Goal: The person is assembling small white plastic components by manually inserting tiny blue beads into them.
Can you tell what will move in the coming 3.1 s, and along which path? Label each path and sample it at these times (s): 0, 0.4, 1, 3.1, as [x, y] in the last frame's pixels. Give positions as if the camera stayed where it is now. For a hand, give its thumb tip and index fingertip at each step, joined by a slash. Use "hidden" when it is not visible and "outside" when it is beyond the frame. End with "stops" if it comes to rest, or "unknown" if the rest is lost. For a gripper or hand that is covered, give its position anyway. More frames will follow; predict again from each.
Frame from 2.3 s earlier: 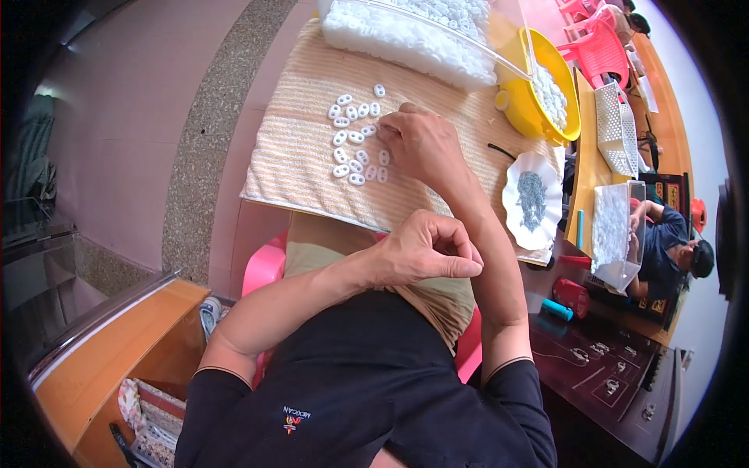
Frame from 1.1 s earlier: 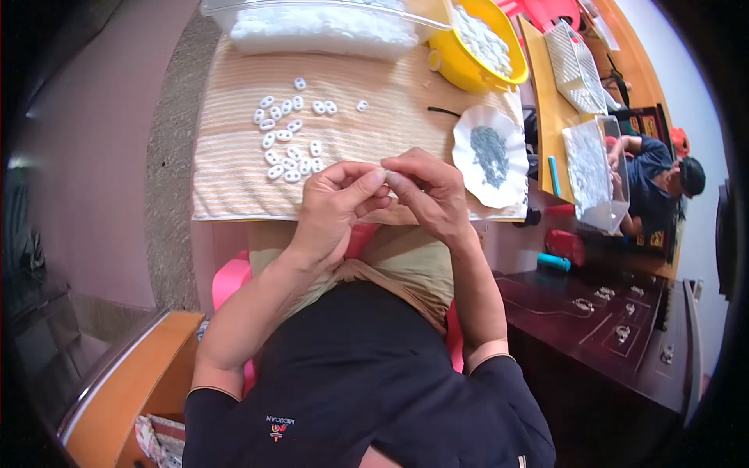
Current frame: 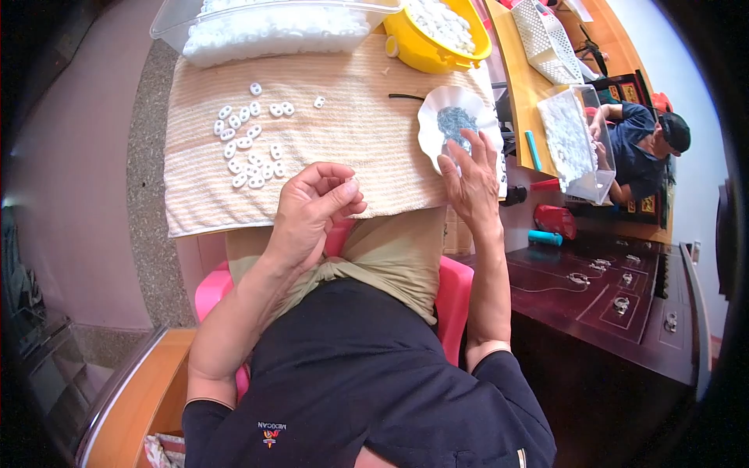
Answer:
right hand: [444, 159]/[453, 144] [440, 158]/[448, 144] [438, 156]/[445, 140] [443, 183]/[463, 160]

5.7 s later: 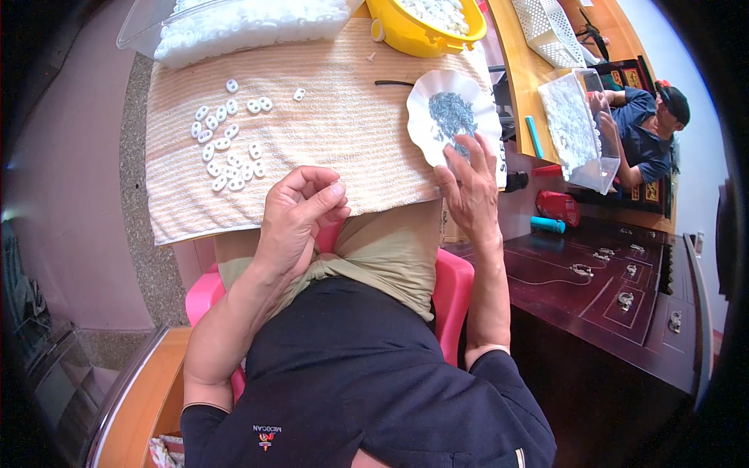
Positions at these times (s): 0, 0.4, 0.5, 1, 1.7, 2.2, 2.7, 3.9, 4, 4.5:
right hand: [438, 170]/[449, 151] [444, 174]/[453, 156] [445, 176]/[453, 158] [454, 183]/[455, 170] [379, 178]/[371, 170] [359, 181]/[349, 176] [361, 181]/[353, 177] [359, 181]/[353, 179] [359, 181]/[353, 180] [356, 181]/[351, 185]

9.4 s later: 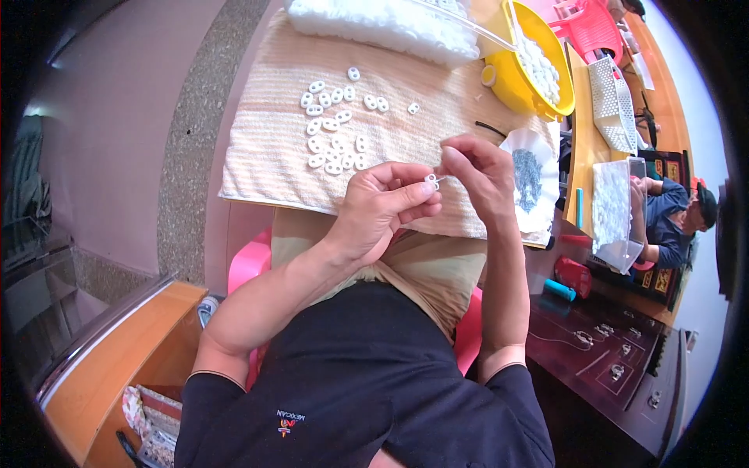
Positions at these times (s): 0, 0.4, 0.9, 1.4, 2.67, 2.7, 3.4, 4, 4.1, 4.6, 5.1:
small white plastic plunger insert: [432, 181] [429, 173] [426, 172] [423, 170] [415, 169] [415, 170] [415, 170] [416, 173] stops
white oval two-hole plastic housing: [382, 104] [384, 102] hidden hidden [438, 158] [438, 157] [432, 159] [432, 165] stops
tiny blue-grey spring: [441, 177] [438, 169] [436, 169] [432, 167] [423, 165] [423, 166] [423, 166] [424, 172] stops
left hand: [424, 184]/[429, 172] [417, 178]/[421, 162] [414, 177]/[419, 161] [413, 173]/[416, 162] [409, 172]/[409, 164] [409, 172]/[409, 164] [409, 172]/[409, 165] [410, 177]/[412, 168] stops
right hand: [448, 151]/[442, 150] [395, 112]/[390, 96] [393, 120]/[396, 108] [428, 160]/[426, 140] [437, 170]/[434, 153] [437, 168]/[434, 153] [435, 168]/[429, 150] [433, 176]/[426, 153] [433, 178]/[426, 154] stops

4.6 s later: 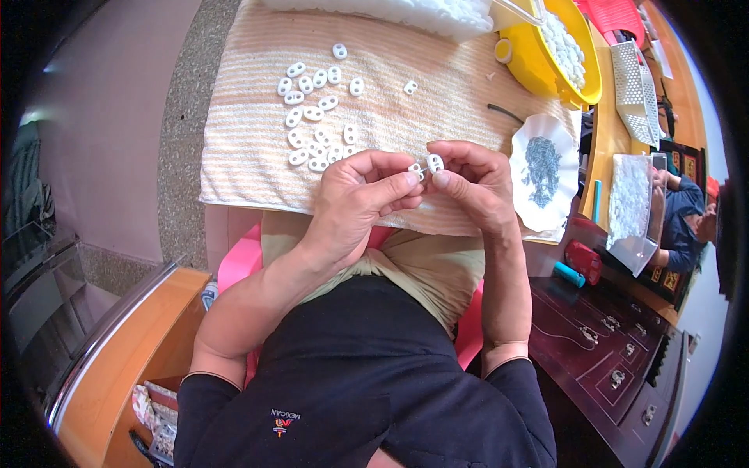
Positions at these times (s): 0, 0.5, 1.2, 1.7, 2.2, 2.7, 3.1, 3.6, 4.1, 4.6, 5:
small white plastic plunger insert: [415, 171] [417, 173] [418, 173] [418, 177] [423, 175] [423, 180] [424, 187] hidden hidden hidden hidden
white oval two-hole plastic housing: [434, 164] [434, 166] [429, 172] [427, 175] [432, 173] [431, 181] [431, 187] [433, 195] [439, 189] [524, 110] hidden
left hand: [409, 175]/[411, 164] [409, 177]/[413, 166] [412, 176]/[416, 168] [413, 178]/[417, 171] [412, 176]/[417, 165] [417, 181]/[414, 179] [417, 187]/[417, 186] [422, 195]/[422, 196] [419, 185]/[418, 186] [419, 183]/[421, 183] [424, 186]/[426, 188]
right hand: [438, 175]/[430, 147] [436, 179]/[430, 150] [431, 186]/[422, 156] [428, 189]/[422, 162] [431, 187]/[425, 159] [432, 193]/[427, 164] [430, 202]/[425, 174] [430, 215]/[427, 181] [433, 202]/[430, 182] [533, 111]/[528, 103] [514, 78]/[520, 63]

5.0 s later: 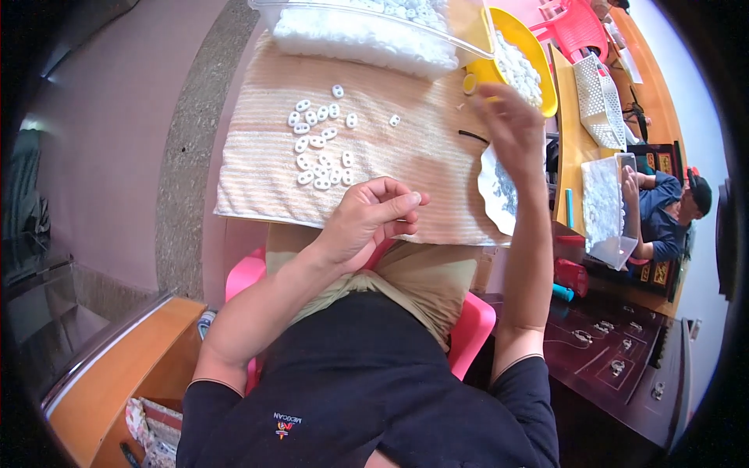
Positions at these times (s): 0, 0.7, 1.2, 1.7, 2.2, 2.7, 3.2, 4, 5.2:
small white plastic plunger insert: [394, 119] [409, 160] [419, 193] [422, 203] [419, 203] [418, 203] [418, 203] [417, 202] [423, 207]
right hand: [479, 106]/[484, 93] [409, 133]/[410, 126] [427, 198]/[420, 192] [454, 201]/[457, 198] [488, 201]/[502, 186] [489, 201]/[497, 190] [492, 208]/[496, 198] [489, 219]/[493, 213] [433, 209]/[428, 204]

